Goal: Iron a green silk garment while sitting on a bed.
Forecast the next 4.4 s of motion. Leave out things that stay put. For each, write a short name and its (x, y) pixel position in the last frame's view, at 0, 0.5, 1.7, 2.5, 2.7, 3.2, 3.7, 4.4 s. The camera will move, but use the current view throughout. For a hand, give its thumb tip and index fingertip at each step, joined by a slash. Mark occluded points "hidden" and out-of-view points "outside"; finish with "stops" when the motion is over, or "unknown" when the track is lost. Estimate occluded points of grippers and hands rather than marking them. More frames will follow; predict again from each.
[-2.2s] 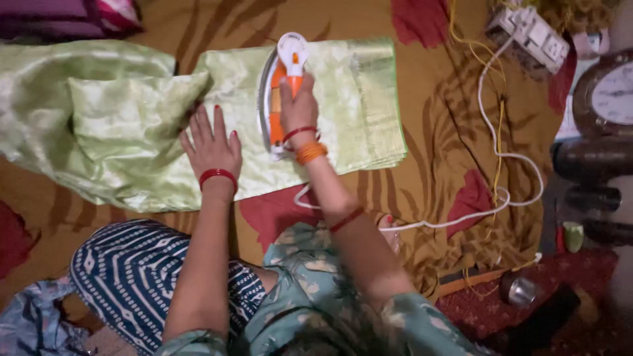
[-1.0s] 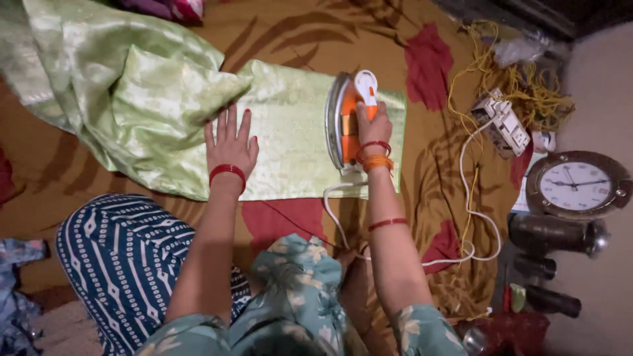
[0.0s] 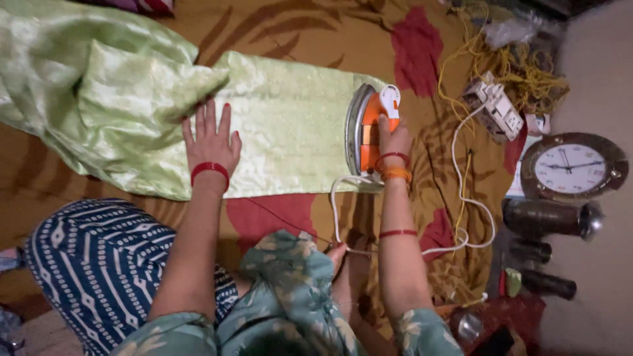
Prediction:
orange and white electric iron: (372, 133) (382, 125) (382, 153) (357, 180) (335, 181) (342, 183) (353, 187) (317, 182)
left hand: (235, 134)/(225, 105) (237, 132)/(226, 102) (242, 137)/(227, 103) (238, 163)/(230, 130) (238, 165)/(231, 132) (235, 190)/(235, 137) (234, 191)/(228, 134) (233, 183)/(226, 133)
right hand: (382, 115)/(393, 121) (396, 109)/(406, 115) (390, 142)/(401, 142) (374, 179)/(376, 169) (349, 180)/(347, 169) (351, 185)/(354, 172) (361, 189)/(358, 176) (325, 182)/(316, 168)

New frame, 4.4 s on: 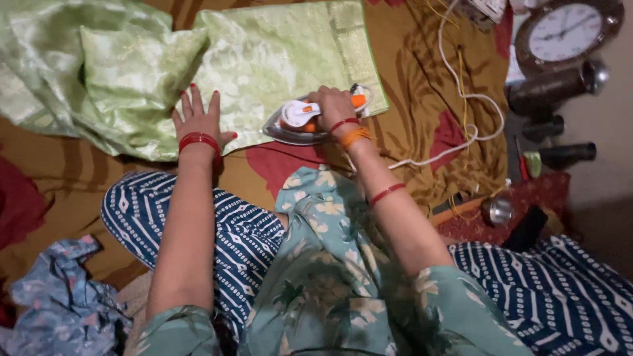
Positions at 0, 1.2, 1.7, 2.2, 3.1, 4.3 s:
orange and white electric iron: (312, 118) (286, 118) (281, 120) (288, 126) stops
left hand: (235, 138)/(215, 91) (225, 145)/(206, 90) (226, 145)/(207, 89) (223, 145)/(201, 93) stops
right hand: (319, 116)/(307, 104) (271, 131)/(277, 106) (265, 135)/(268, 109) (278, 147)/(275, 123) (267, 145)/(270, 120) (266, 143)/(269, 121)

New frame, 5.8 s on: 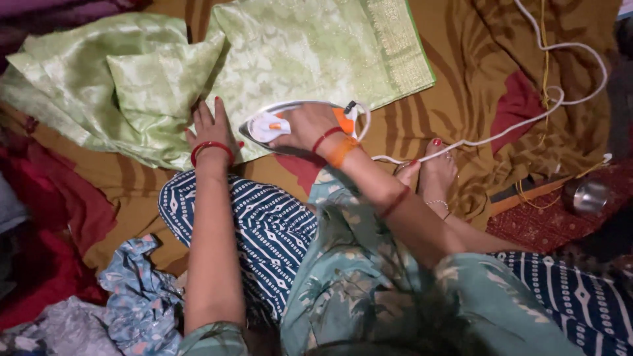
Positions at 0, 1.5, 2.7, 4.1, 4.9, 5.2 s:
orange and white electric iron: (295, 125) (287, 120) (281, 115) (293, 124) (290, 119) (300, 110)
left hand: (241, 146)/(216, 98) (245, 137)/(229, 96) (251, 145)/(225, 97) (256, 144)/(232, 97) (255, 90)/(246, 49) (256, 91)/(233, 32)
right hand: (272, 146)/(279, 118) (272, 124)/(277, 95) (263, 109)/(277, 90) (284, 123)/(295, 103) (284, 119)/(295, 94) (302, 118)/(310, 102)

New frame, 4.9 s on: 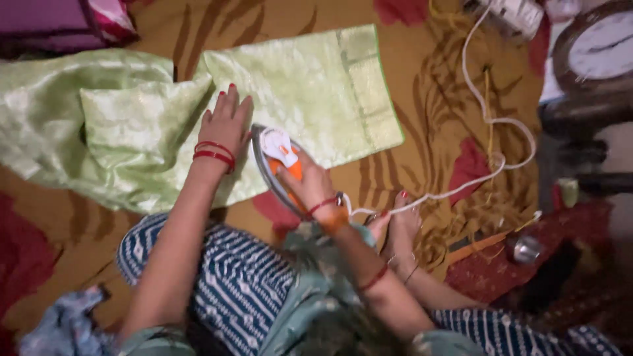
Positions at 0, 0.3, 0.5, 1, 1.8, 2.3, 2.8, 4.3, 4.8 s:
orange and white electric iron: (285, 170) (295, 162) (295, 158) (276, 113) (266, 79) (264, 93) (275, 101) (314, 99) (349, 91)
left hand: (249, 134)/(247, 97) (249, 135)/(236, 78) (251, 139)/(242, 84) (240, 119)/(241, 91) (216, 98)/(214, 64) (227, 97)/(220, 72) (243, 121)/(225, 75) (272, 134)/(256, 76) (272, 129)/(259, 73)
right hand: (279, 170)/(292, 146) (297, 171)/(305, 155) (300, 161)/(308, 156) (279, 104)/(291, 99) (267, 71)/(280, 66) (269, 85)/(282, 82) (279, 95)/(294, 91) (319, 90)/(332, 88) (357, 79)/(369, 77)

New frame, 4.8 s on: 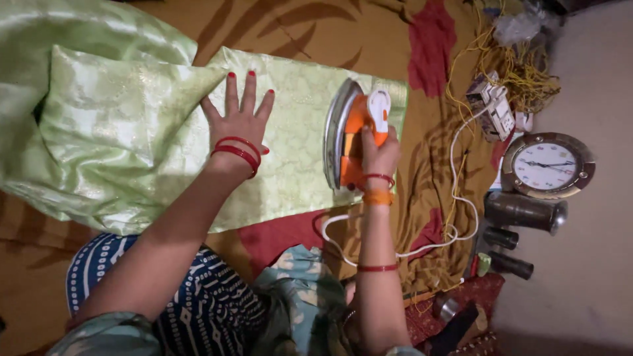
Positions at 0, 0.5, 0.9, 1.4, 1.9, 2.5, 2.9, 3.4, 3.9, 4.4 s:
orange and white electric iron: (354, 134) (389, 119) (394, 139) (403, 134) (403, 144) (410, 151) (365, 177) (326, 152) (314, 151) (311, 126)
left hand: (266, 153)/(270, 89) (269, 155)/(273, 89) (269, 153)/(273, 89) (272, 154)/(278, 91) (271, 153)/(278, 91) (271, 156)/(276, 93) (263, 154)/(270, 97) (261, 154)/(269, 92) (249, 139)/(265, 89) (256, 128)/(266, 92)
right hand: (367, 128)/(377, 128) (406, 109)/(408, 115) (411, 132)/(415, 135) (420, 126)/(423, 128) (416, 139)/(421, 137) (426, 146)/(432, 144) (374, 175)/(386, 169) (336, 151)/(350, 151) (322, 150)/(331, 149) (322, 121)/(333, 121)

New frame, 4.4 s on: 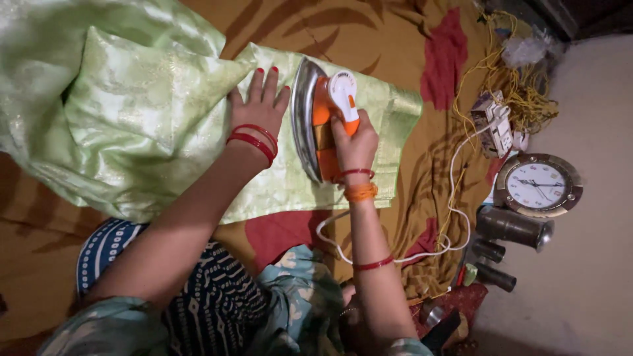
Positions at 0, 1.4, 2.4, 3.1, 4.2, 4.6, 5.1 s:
orange and white electric iron: (324, 120) (280, 129) (254, 151) (262, 167) (279, 207) (264, 209) (249, 200)
left hand: (270, 118)/(283, 84) (232, 68)/(241, 22) (216, 65)/(220, 24) (248, 74)/(230, 49) (240, 109)/(241, 55) (243, 108)/(245, 53) (236, 105)/(238, 55)
right hand: (335, 116)/(346, 117) (289, 130)/(302, 128) (257, 154)/(271, 142) (279, 178)/(282, 157) (279, 231)/(289, 206) (266, 236)/(272, 209) (236, 218)/(249, 193)

